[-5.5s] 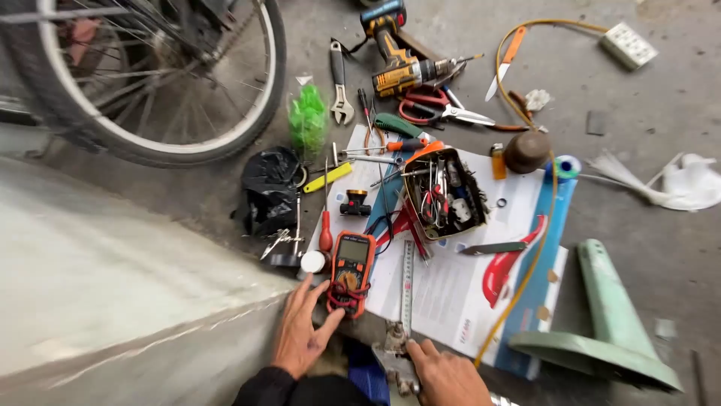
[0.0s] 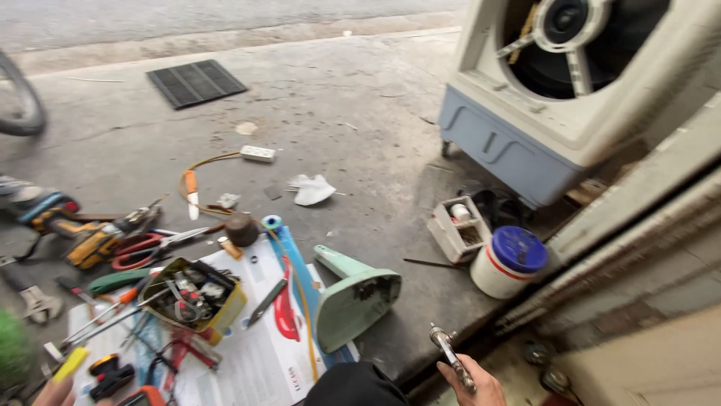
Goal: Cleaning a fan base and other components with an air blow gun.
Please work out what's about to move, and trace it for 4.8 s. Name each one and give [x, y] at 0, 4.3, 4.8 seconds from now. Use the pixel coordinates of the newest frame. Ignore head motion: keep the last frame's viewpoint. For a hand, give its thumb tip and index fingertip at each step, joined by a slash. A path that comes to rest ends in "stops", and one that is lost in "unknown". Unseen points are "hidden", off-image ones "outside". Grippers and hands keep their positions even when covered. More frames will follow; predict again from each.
metal air blow gun: [453, 359] [416, 274] [416, 274]
white face mask: [314, 189] [427, 190] [409, 186]
right hand: [439, 368]/[450, 365] [437, 194]/[440, 183] [319, 204]/[323, 197]

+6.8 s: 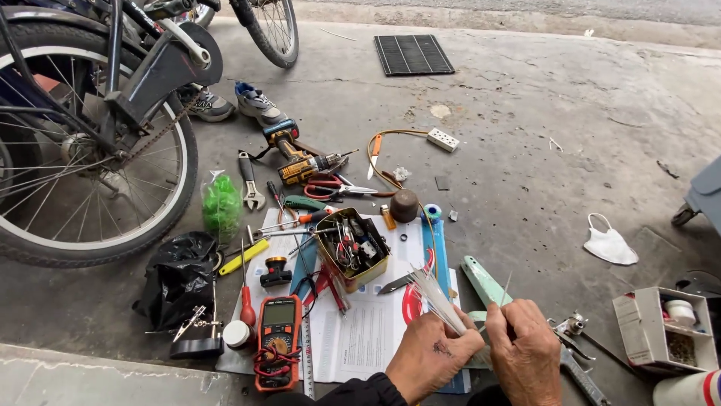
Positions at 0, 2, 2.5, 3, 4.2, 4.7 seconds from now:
bundle of white zip ties: [439, 302] [348, 218] stops
small gray sandpaper piece: [442, 182] [436, 183] [437, 187] [512, 238] [573, 368] [485, 307]
right hand: [496, 307]/[507, 336] [441, 185]/[444, 184] [439, 191]/[440, 189] [507, 246]/[510, 249] [579, 373]/[561, 383] [480, 311]/[463, 314]

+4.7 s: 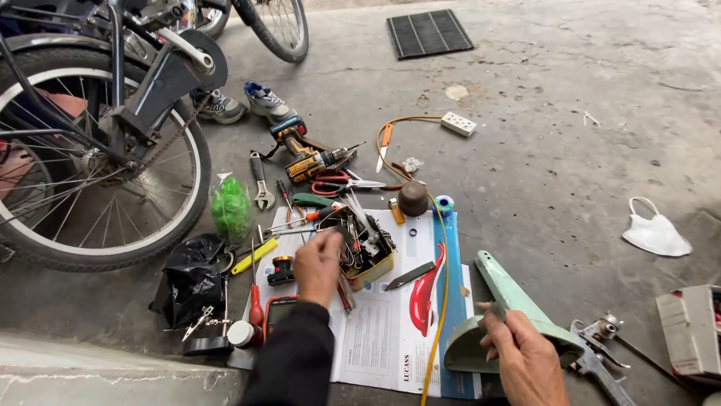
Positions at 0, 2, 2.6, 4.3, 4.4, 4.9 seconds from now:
white face mask: [655, 233] [655, 233] [655, 233] [658, 271] [718, 302] outside
small gray sandpaper piece: [497, 310] [490, 331] hidden [634, 371] stops
left hand: [342, 239]/[341, 234] [498, 312]/[521, 312] [551, 356]/[553, 341] [465, 338]/[466, 301] [479, 321]/[470, 293] [482, 310]/[472, 283]
right hand: [493, 314]/[475, 316] [504, 321]/[499, 334] [591, 372]/[581, 381] [686, 277]/[680, 276] outside outside

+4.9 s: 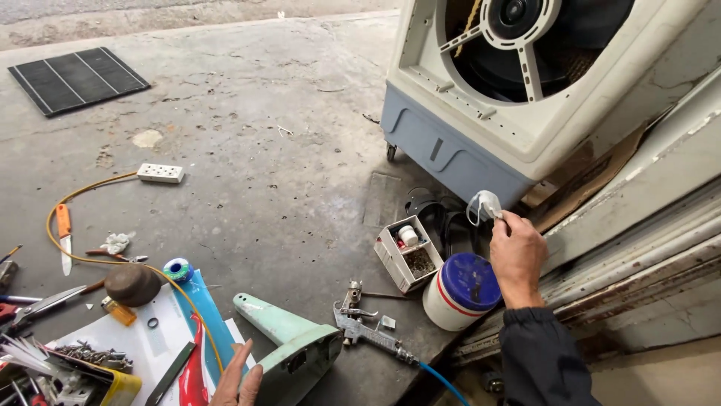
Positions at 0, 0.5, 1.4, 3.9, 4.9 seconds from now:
metal air blow gun: [365, 328] [365, 328] [365, 328] [188, 190] [252, 184]
white face mask: [484, 206] [480, 218] [344, 261] stops
right hand: [502, 220]/[499, 211] [493, 223]/[492, 231] [377, 347]/[379, 322] [218, 196]/[220, 195] [284, 199]/[286, 195]

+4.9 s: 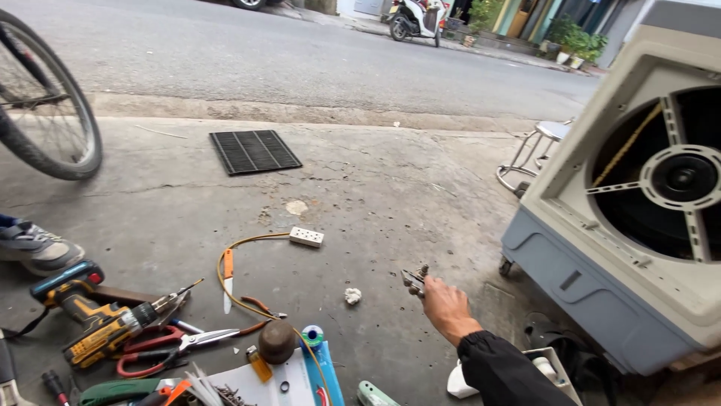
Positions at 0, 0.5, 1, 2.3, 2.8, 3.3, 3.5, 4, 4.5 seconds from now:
metal air blow gun: [417, 282] [471, 383] hidden outside outside outside outside hidden hidden
pale green fan base: [375, 395] [375, 395] [375, 395] [375, 395] [375, 395] outside outside outside outside
right hand: [427, 299]/[429, 295] outside/[471, 378] unknown

